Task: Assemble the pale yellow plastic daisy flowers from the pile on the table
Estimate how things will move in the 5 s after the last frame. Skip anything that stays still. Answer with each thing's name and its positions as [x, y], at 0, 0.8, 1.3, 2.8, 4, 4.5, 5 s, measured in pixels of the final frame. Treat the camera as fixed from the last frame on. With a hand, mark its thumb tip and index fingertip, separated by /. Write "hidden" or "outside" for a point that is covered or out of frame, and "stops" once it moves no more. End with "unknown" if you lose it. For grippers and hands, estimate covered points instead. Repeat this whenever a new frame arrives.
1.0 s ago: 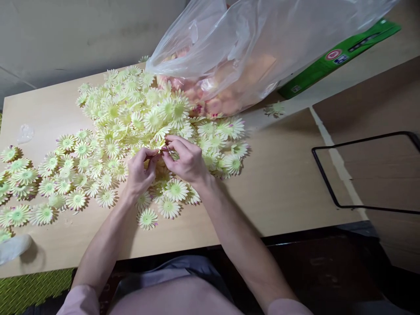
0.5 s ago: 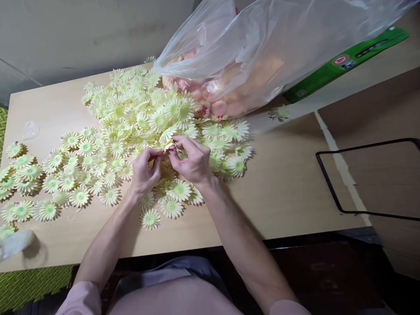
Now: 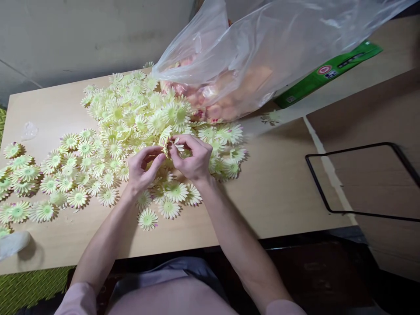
pale yellow plastic daisy: [165, 149] [41, 129] [32, 143] stops
small stack of pale yellow plastic daisies: [171, 144] [171, 148] [171, 149] [170, 145] [165, 148] [160, 151] [160, 149]
left hand: [165, 157]/[165, 150] [34, 136]/[42, 136] [93, 143]/[88, 137] [158, 149]/[155, 143] [157, 151]/[160, 145] [155, 150]/[153, 147] [155, 150]/[153, 148]
right hand: [172, 146]/[173, 148] [169, 152]/[165, 146] [168, 152]/[166, 149] [170, 144]/[170, 145] [169, 147]/[163, 151] [162, 155]/[156, 152] [162, 156]/[156, 154]

